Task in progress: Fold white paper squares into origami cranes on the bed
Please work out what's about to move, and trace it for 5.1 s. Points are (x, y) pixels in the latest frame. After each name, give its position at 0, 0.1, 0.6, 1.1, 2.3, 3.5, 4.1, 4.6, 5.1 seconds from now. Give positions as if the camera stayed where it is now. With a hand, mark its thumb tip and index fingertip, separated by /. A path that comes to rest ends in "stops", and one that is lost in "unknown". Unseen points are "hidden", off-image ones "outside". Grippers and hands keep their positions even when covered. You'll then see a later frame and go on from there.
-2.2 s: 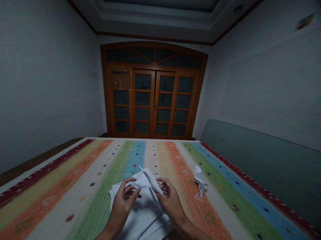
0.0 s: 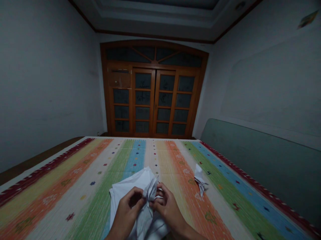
left hand: (149, 198)/(145, 200) (149, 197)/(145, 198) (153, 203)/(151, 197) (146, 195)/(150, 193) (148, 194)/(145, 204) (146, 190)/(141, 201) (143, 190)/(140, 192) (144, 201)/(142, 180) (145, 203)/(142, 188)
right hand: (146, 205)/(153, 193) (146, 206)/(153, 193) (149, 204)/(155, 194) (149, 205)/(152, 191) (160, 197)/(153, 192) (152, 205)/(149, 201) (158, 202)/(150, 208) (159, 199)/(150, 207) (159, 203)/(150, 207)

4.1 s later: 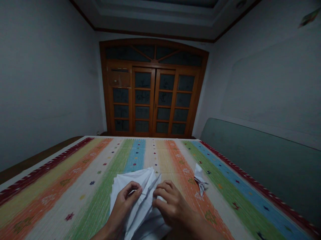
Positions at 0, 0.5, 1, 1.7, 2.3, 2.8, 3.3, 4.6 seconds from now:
creased white origami paper sheet: (143, 203) (146, 202) (146, 200) (150, 200) (149, 197) (151, 211) (152, 212) (150, 201)
left hand: (144, 189)/(140, 192) (144, 200)/(142, 179) (145, 203)/(142, 187) (150, 207)/(151, 191) (145, 197)/(144, 185) (152, 207)/(147, 206) (146, 207)/(147, 207) (146, 191)/(147, 197)
right hand: (158, 202)/(150, 208) (159, 199)/(150, 206) (159, 203)/(150, 206) (152, 193)/(159, 185) (155, 196)/(156, 177) (155, 207)/(156, 197) (159, 199)/(157, 193) (156, 188)/(157, 186)

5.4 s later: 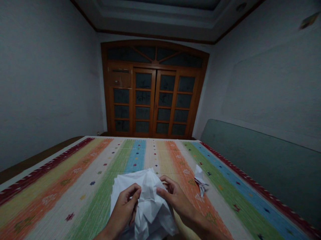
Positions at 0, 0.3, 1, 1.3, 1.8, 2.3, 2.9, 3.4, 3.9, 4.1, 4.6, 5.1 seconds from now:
creased white origami paper sheet: (151, 203) (149, 201) (151, 195) (151, 193) (152, 196) (148, 206) (145, 200) (146, 200) (147, 192) (147, 194) (141, 196) (142, 195)
left hand: (144, 188)/(142, 199) (144, 190)/(144, 198) (144, 197)/(146, 185) (142, 194)/(143, 184) (140, 195)/(145, 188) (135, 193)/(141, 192) (138, 184)/(140, 185) (134, 199)/(140, 187) (134, 183)/(139, 179) (133, 182)/(139, 179) (135, 178)/(135, 177) (136, 187)/(140, 182)
right hand: (158, 191)/(156, 189) (149, 222)/(148, 190) (160, 200)/(158, 204) (160, 201)/(157, 206) (161, 199)/(161, 208) (157, 227)/(149, 227) (155, 218)/(151, 225) (155, 222)/(151, 226) (164, 203)/(159, 212) (165, 204)/(160, 212) (157, 213)/(151, 206) (162, 211)/(150, 211)

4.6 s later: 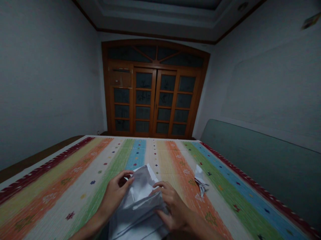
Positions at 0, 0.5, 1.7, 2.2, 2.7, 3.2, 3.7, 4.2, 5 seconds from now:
creased white origami paper sheet: (140, 195) (142, 195) (140, 188) (140, 196) (140, 198) (137, 199) (137, 199) (136, 200) (143, 201)
stack of white paper squares: (138, 215) (138, 215) (138, 215) (138, 215) (138, 215) (138, 215) (138, 215) (140, 215) (147, 210)
left hand: (135, 177)/(135, 176) (136, 186)/(140, 181) (126, 175)/(122, 183) (120, 188)/(121, 189) (136, 202)/(139, 187) (140, 208)/(141, 186) (139, 206)/(141, 186) (133, 190)/(134, 185) (135, 190)/(137, 180)
right hand: (157, 212)/(151, 205) (161, 210)/(150, 210) (164, 211)/(156, 211) (169, 204)/(159, 201) (163, 200)/(156, 202) (157, 211)/(147, 198) (162, 212)/(156, 193) outside/(153, 205) (167, 211)/(160, 212)

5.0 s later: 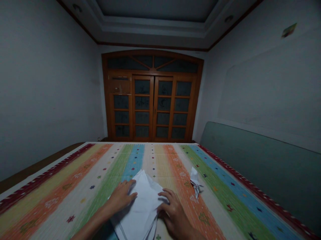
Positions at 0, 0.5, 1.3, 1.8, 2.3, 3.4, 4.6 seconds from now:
creased white origami paper sheet: (140, 203) (146, 202) (150, 191) (151, 192) (148, 190) (122, 182) (118, 182)
stack of white paper squares: (140, 207) (146, 205) (149, 193) (150, 195) (148, 193) (122, 185) (117, 186)
white paper crane: (196, 183) (196, 183) (196, 183) (196, 183) (196, 183) (194, 176) (154, 209)
left hand: (133, 194)/(135, 183) (132, 201)/(133, 187) (136, 203)/(140, 187) (136, 210)/(144, 207) (137, 206)/(143, 198) (102, 196)/(115, 181) (142, 211)/(148, 210)
right hand: (162, 213)/(156, 214) (167, 200)/(166, 194) (167, 201)/(163, 188) (168, 209)/(160, 210) (166, 206)/(159, 203) (191, 187)/(187, 179) (165, 202)/(160, 202)

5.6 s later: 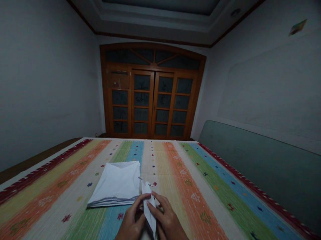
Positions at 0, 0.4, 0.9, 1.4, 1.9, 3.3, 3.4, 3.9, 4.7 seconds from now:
white paper crane: (149, 207) (149, 206) (152, 208) (155, 210) (153, 214) (155, 213) (155, 213) (158, 221) (158, 220)
left hand: (148, 212)/(151, 196) (147, 206)/(150, 201) (146, 212)/(151, 207) (149, 212)/(152, 202) (152, 208)/(152, 214) (150, 217)/(149, 220) (148, 217)/(149, 216) (148, 221)/(155, 221) (154, 219)/(151, 218)
right hand: (159, 219)/(147, 204) (159, 219)/(148, 207) (151, 218)/(152, 211) (153, 210)/(155, 209) (150, 214)/(153, 211) (158, 210)/(160, 216) (158, 212)/(159, 216) (158, 222)/(159, 222) (161, 213)/(161, 211)

